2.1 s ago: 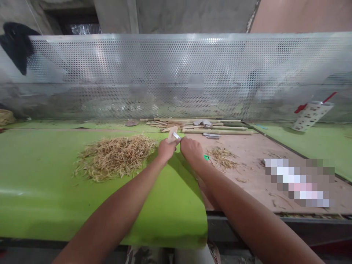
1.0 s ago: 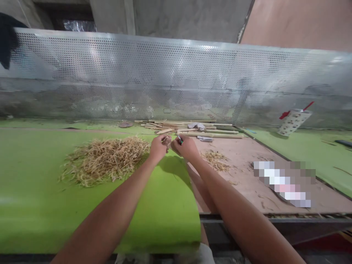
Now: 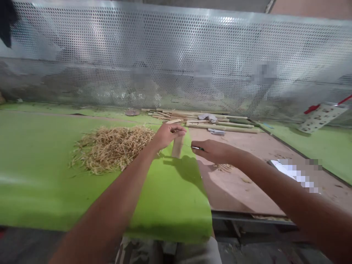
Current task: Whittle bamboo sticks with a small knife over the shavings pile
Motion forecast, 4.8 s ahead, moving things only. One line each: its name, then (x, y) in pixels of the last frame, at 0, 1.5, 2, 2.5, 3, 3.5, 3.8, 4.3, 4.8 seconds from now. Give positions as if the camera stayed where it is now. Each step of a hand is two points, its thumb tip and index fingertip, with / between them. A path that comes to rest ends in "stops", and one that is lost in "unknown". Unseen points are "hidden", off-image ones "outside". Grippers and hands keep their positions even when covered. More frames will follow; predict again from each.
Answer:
green-handled utility knife: (200, 149) (190, 169) (191, 165) (192, 167) (196, 142) (188, 130) (191, 130) (184, 133) (182, 134)
short flat bamboo strip: (177, 145) (180, 157) (180, 157) (180, 154) (178, 145) (177, 148) (179, 148) (176, 148) (176, 148)
left hand: (186, 134)/(186, 133) (197, 140)/(197, 141) (196, 139)/(196, 141) (192, 135)/(195, 134) (182, 127)/(185, 127) (180, 124)/(181, 126) (181, 126)/(182, 136) (182, 128)/(178, 139) (181, 128)/(178, 139)
right hand: (192, 150)/(192, 152) (192, 172)/(194, 176) (191, 168)/(195, 173) (193, 170)/(196, 173) (188, 143)/(195, 151) (180, 132)/(185, 134) (183, 131)/(190, 136) (185, 128)/(187, 141) (184, 129)/(185, 140)

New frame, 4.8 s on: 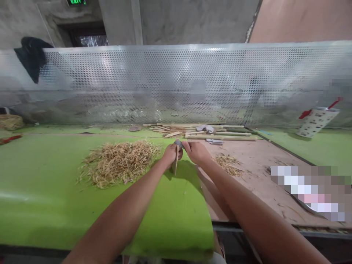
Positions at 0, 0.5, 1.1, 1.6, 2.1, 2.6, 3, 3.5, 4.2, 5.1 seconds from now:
green-handled utility knife: (181, 145) (182, 145) (180, 151) (182, 151) (181, 155) (177, 160) (180, 176) (181, 164) (187, 171) (192, 144)
short flat bamboo strip: (177, 159) (177, 159) (175, 160) (177, 160) (177, 161) (174, 164) (174, 164) (174, 167) (179, 163) (174, 145)
left hand: (180, 140)/(178, 151) (182, 142)/(179, 150) (181, 138)/(179, 150) (181, 138)/(181, 151) (184, 140)/(182, 149) (183, 154)/(186, 148) (182, 158)/(184, 153) (182, 156)/(185, 153) (190, 154)/(190, 154) (165, 123)/(169, 130)
right hand: (182, 141)/(185, 151) (181, 141)/(186, 154) (178, 147)/(186, 159) (180, 147)/(187, 159) (180, 153)/(186, 156) (176, 162)/(180, 162) (179, 178)/(185, 179) (179, 167)/(186, 167) (188, 175)/(189, 173) (182, 148)/(188, 153)

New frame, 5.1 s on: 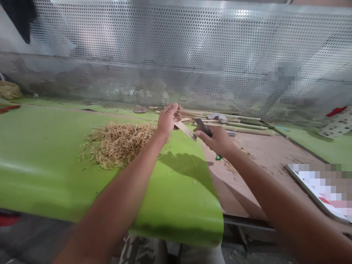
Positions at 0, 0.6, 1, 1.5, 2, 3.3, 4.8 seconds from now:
green-handled utility knife: (206, 131) (231, 126) (212, 139) (221, 126) (254, 129) (251, 156) (254, 135)
short flat bamboo strip: (185, 130) (220, 122) (209, 145) (214, 126) (247, 132) hidden (247, 139)
left hand: (178, 103)/(182, 111) (224, 166)/(222, 169) (175, 160)/(179, 161) (172, 171)/(166, 159) (225, 162)/(219, 153) (248, 148)/(238, 142) (195, 133)/(208, 131)
right hand: (195, 133)/(200, 141) (223, 127)/(224, 133) (211, 143)/(211, 144) (218, 129)/(216, 134) (251, 135)/(253, 139) (242, 156)/(238, 159) (253, 140)/(251, 140)

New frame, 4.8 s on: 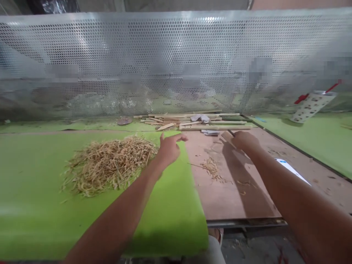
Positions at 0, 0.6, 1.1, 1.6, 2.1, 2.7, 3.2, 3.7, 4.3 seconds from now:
green-handled utility knife: (233, 134) (212, 134) (210, 129) (195, 129) (209, 136) (236, 148) (219, 144) (235, 157) (188, 143)
short flat bamboo strip: (228, 139) (204, 136) (208, 134) (191, 132) (206, 139) (232, 153) (207, 147) (230, 162) (184, 150)
small pile of bamboo shavings: (211, 169) (211, 169) (211, 169) (211, 169) (211, 169) (211, 169) (211, 169) (211, 169) (173, 160)
small silver blade case: (211, 133) (194, 134) (198, 130) (197, 131) (197, 131) (202, 131) stops
left hand: (176, 145)/(189, 141) (180, 150)/(185, 152) (178, 151)/(183, 153) (178, 151)/(182, 153) (176, 151)/(181, 154) (183, 153)/(186, 152) (194, 149)/(193, 151) (191, 162)/(190, 161) (174, 139)/(174, 141)
right hand: (232, 140)/(232, 139) (208, 138)/(211, 141) (214, 132)/(213, 132) (196, 131)/(195, 131) (197, 138)/(194, 137) (236, 151)/(235, 152) (208, 149)/(215, 151) (234, 161)/(234, 162) (186, 151)/(188, 154)

